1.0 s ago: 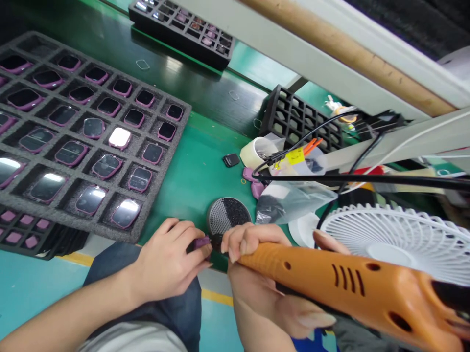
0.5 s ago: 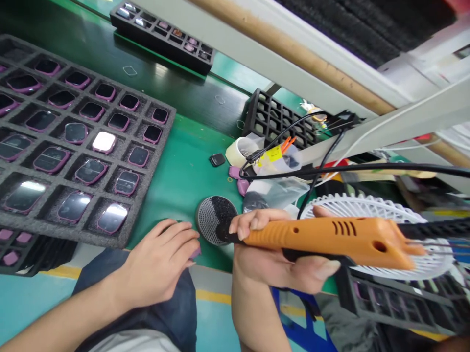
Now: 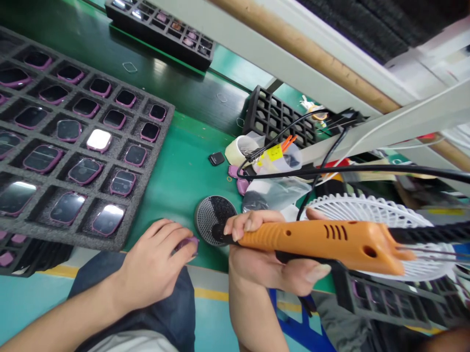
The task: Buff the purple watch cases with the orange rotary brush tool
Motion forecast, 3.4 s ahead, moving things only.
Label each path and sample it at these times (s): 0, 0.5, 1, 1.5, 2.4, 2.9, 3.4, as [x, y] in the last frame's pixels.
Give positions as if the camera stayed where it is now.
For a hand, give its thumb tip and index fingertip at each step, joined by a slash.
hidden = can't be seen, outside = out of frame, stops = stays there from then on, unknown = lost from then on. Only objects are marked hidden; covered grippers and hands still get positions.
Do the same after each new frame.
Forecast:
orange rotary tool: [308, 240] [323, 258] [307, 262] [292, 249] [307, 243] [328, 260] [319, 264]
left hand: [187, 253]/[196, 247] [193, 252]/[198, 248] [192, 252]/[197, 248] [194, 250]/[197, 246] [186, 256]/[197, 244] [195, 258]/[198, 249] [195, 259]/[198, 248]
right hand: [336, 267]/[312, 209] [389, 328]/[315, 222] [369, 327]/[304, 222] [345, 310]/[296, 221] [337, 275]/[295, 215] [355, 299]/[313, 226] [343, 308]/[300, 230]

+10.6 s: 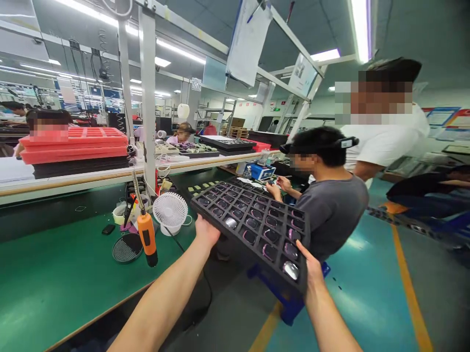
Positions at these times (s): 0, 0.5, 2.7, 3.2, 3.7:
black foam tray of glass-faced watch cases: [253, 223] [228, 198] hidden hidden hidden
left hand: [206, 204]/[212, 203] [196, 201]/[201, 201] unknown

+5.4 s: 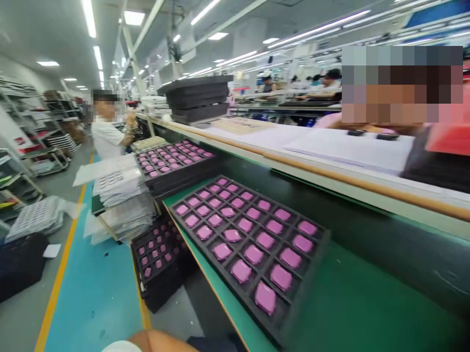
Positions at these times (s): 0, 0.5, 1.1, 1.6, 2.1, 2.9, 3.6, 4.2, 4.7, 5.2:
purple watch case: [265, 298] [265, 298] [265, 298] [265, 298] [269, 305] outside outside outside outside outside

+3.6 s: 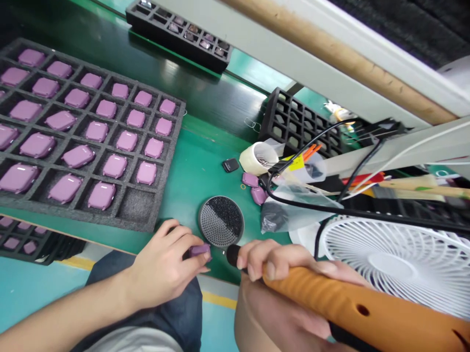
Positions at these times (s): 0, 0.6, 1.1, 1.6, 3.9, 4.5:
orange rotary tool: [352, 305] [318, 289] [291, 282] [343, 278] [289, 293] [327, 278]
right hand: outside/[320, 268] outside/[283, 253] [331, 331]/[267, 256] [374, 316]/[320, 238] [290, 305]/[260, 267] [367, 319]/[299, 245]

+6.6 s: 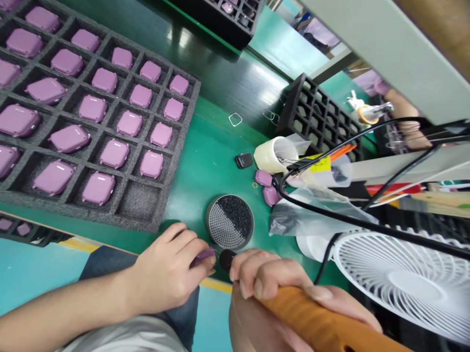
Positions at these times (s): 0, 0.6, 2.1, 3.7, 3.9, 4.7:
orange rotary tool: [327, 328] [391, 324] [346, 329] [380, 312] [422, 318] [400, 320]
purple watch case: [204, 256] hidden [203, 255] [136, 199] stops
purple watch case: [98, 188] [98, 188] [98, 188] [98, 189] [98, 187] [195, 247]
left hand: [210, 264]/[212, 260] [199, 273]/[213, 261] [211, 271]/[212, 261] [108, 190]/[103, 167] [105, 191]/[97, 163] [197, 259]/[207, 248]
right hand: [318, 334]/[313, 298] outside/[346, 273] [357, 350]/[333, 294] outside/[326, 272] [436, 346]/[384, 263] outside/[319, 268]

